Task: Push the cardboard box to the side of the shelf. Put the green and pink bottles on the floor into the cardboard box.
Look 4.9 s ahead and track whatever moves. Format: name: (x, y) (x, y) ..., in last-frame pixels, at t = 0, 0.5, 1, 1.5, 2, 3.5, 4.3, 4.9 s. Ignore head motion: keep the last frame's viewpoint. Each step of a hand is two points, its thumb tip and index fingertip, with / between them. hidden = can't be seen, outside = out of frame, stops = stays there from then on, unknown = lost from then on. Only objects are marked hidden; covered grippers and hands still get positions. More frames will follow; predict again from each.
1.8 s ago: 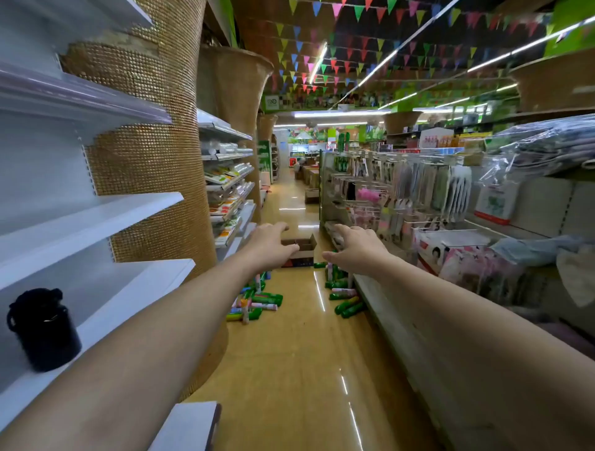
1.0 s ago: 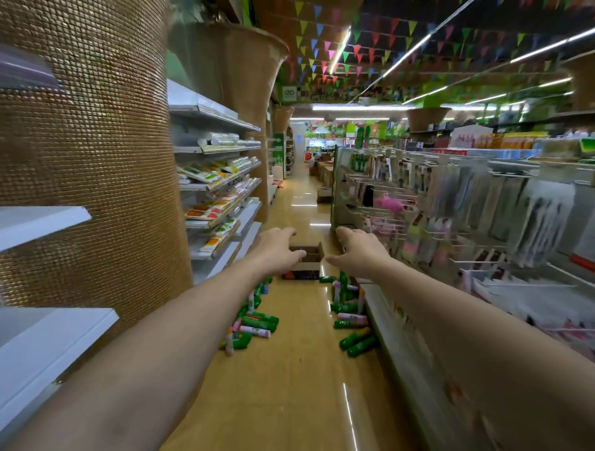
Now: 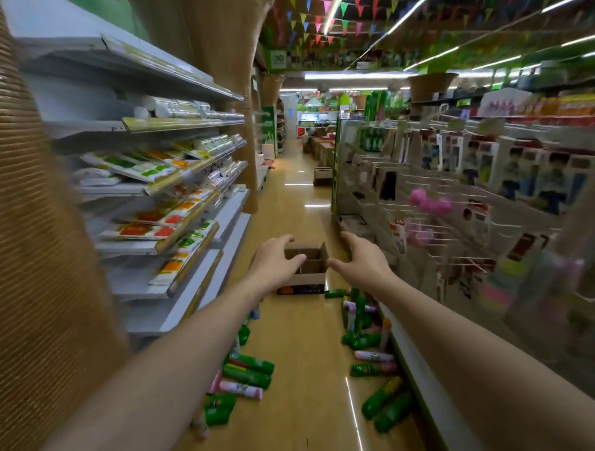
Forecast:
green spray can: hidden hidden hidden hidden (342, 219) (342, 219) (357, 277) (346, 243)
white spray can with pink cap: hidden (351, 316) (351, 316) (351, 316) (351, 316) (351, 316) (352, 316) (352, 292)
left hand: (304, 251)/(294, 233) (298, 216)/(291, 206) (295, 205)/(292, 198) (309, 194)/(305, 191) (328, 198)/(327, 196) (346, 290)/(349, 289) (353, 307)/(361, 305) (345, 283)/(353, 281)
right hand: (326, 259)/(342, 228) (316, 225)/(325, 207) (308, 207)/(314, 198) (315, 198)/(321, 191) (335, 203)/(342, 200) (343, 299)/(351, 308) (349, 310)/(354, 313) (347, 289)/(353, 289)

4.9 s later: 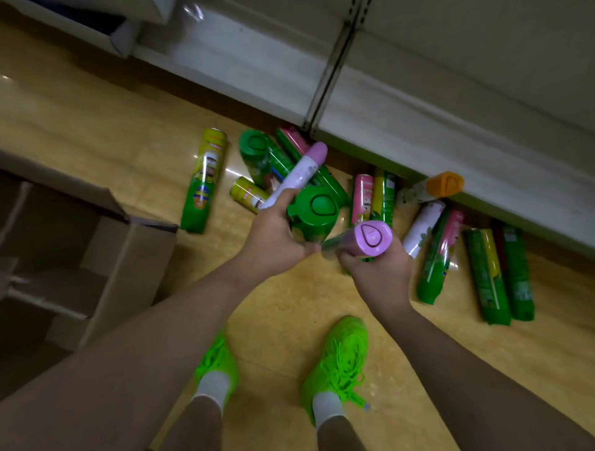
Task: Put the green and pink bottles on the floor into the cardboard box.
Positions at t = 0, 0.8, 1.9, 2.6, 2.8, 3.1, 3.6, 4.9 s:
green spray can: (312, 214) hidden outside (59, 226) (85, 231) (97, 237) stops
white spray can with pink cap: (361, 240) outside outside outside outside outside outside (66, 331)
left hand: (322, 247)/(308, 195) outside (18, 261)/outside (114, 227)/(75, 220) (119, 231)/(88, 224) (47, 293)/(26, 275) outside (95, 285)/(88, 252)
right hand: (342, 250)/(359, 231) outside outside outside outside outside outside (166, 261)/(165, 228)

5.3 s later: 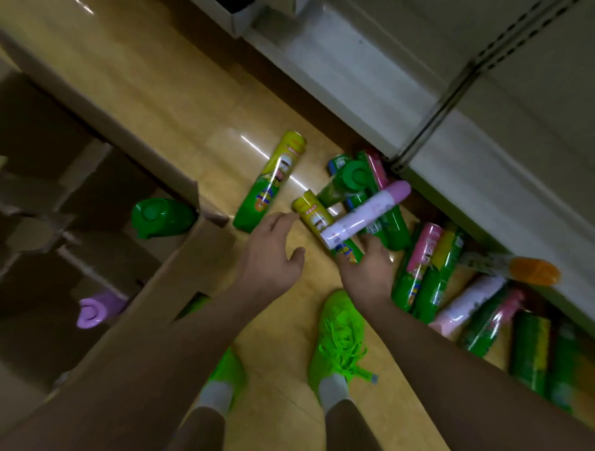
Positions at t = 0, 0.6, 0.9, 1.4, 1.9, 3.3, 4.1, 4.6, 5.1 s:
green spray can with pink label: (346, 182) (350, 178) (339, 167) (258, 80) outside (139, 249) stops
white spray can with pink cap: (365, 214) (370, 211) (372, 211) (342, 171) (112, 21) outside (32, 344) (72, 338) (65, 329)
left hand: (300, 251)/(294, 216) (364, 197)/(346, 160) (355, 185)/(337, 158) (299, 76)/(236, 49) outside (124, 275)/(112, 241) outside outside (9, 281)/(26, 277)
right hand: (339, 256)/(361, 241) (348, 206)/(362, 219) (350, 216)/(371, 217) (310, 197)/(344, 165) (57, 62)/(123, 14) outside (43, 356)/(19, 338) (70, 339)/(64, 328) (63, 309)/(60, 277)

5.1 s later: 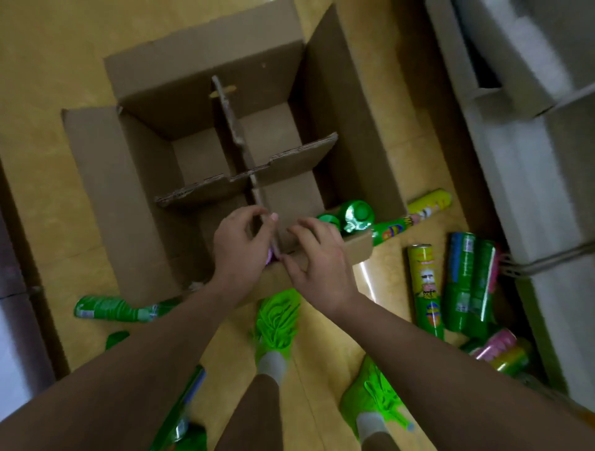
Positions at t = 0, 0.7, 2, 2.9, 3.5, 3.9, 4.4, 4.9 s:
green and yellow spray can: (409, 218) (409, 218) (464, 253) (310, 191) (288, 223) (289, 234) stops
green and yellow spray can: (425, 289) (425, 289) (476, 298) (430, 188) (339, 180) (329, 184) (327, 182) (339, 180)
left hand: (273, 216)/(268, 214) (433, 281)/(430, 258) (462, 276)/(423, 251) (356, 206)/(307, 201) (307, 239)/(287, 222) (317, 242)/(295, 230) (304, 214)/(310, 205) (420, 202)/(420, 158)
right hand: (286, 255)/(293, 230) (446, 300)/(463, 295) (464, 292)/(468, 299) (433, 201)/(450, 162) (356, 191)/(349, 164) (332, 184)/(335, 175) (316, 186)/(332, 149) (442, 217)/(472, 192)

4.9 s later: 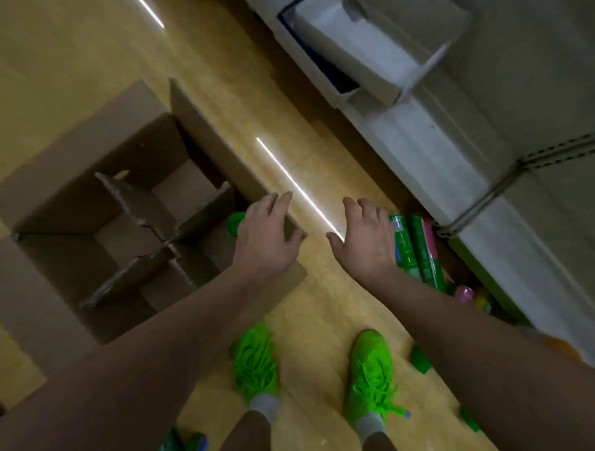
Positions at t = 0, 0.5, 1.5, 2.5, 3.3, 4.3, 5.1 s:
green and blue spray can: (403, 245) (403, 245) (391, 262) (379, 249) (149, 185) (156, 280) (194, 282)
green spray can with pink label: (427, 251) (427, 251) (412, 259) (405, 265) (263, 171) (176, 231) (222, 267)
left hand: (300, 229)/(287, 190) (406, 300)/(412, 268) (412, 284)/(401, 279) (397, 260)/(380, 258) (176, 182)/(162, 191) (180, 282)/(166, 263) (209, 286)/(207, 266)
right hand: (330, 231)/(347, 199) (433, 314)/(456, 297) (411, 283)/(421, 282) (396, 281)/(406, 278) (261, 208)/(277, 157) (176, 232)/(168, 214) (213, 277)/(207, 253)

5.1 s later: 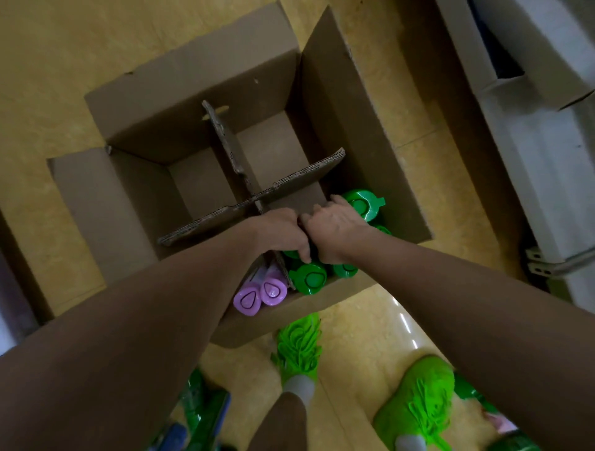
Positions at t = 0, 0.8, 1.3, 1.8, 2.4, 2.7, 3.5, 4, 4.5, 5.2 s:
green and blue spray can: (292, 253) (295, 236) stops
green spray can with pink label: (316, 244) (328, 226) stops
green spray can with pink label: (502, 359) (502, 359) (502, 359) (502, 358) (503, 360) (493, 354) (535, 314) (540, 192) (282, 191) (307, 208)
green and yellow spray can: (524, 366) (524, 366) (524, 366) (522, 362) (509, 363) (497, 357) (543, 343) outside (458, 178) (390, 163)
left hand: (309, 263)/(302, 238) (503, 293)/(510, 242) (509, 396)/(506, 358) (500, 391)/(482, 363) (499, 392)/(489, 377) (494, 385)/(477, 360) (558, 362)/(521, 327) outside/(529, 225) (322, 198)/(279, 192) (334, 204)/(308, 191)
right hand: (311, 253)/(306, 224) (507, 311)/(544, 292) (512, 419)/(531, 423) (501, 383)/(523, 389) (502, 384)/(497, 387) (478, 372)/(496, 383) (564, 375)/(533, 362) outside (489, 236)/(501, 189) (439, 192)/(423, 151)

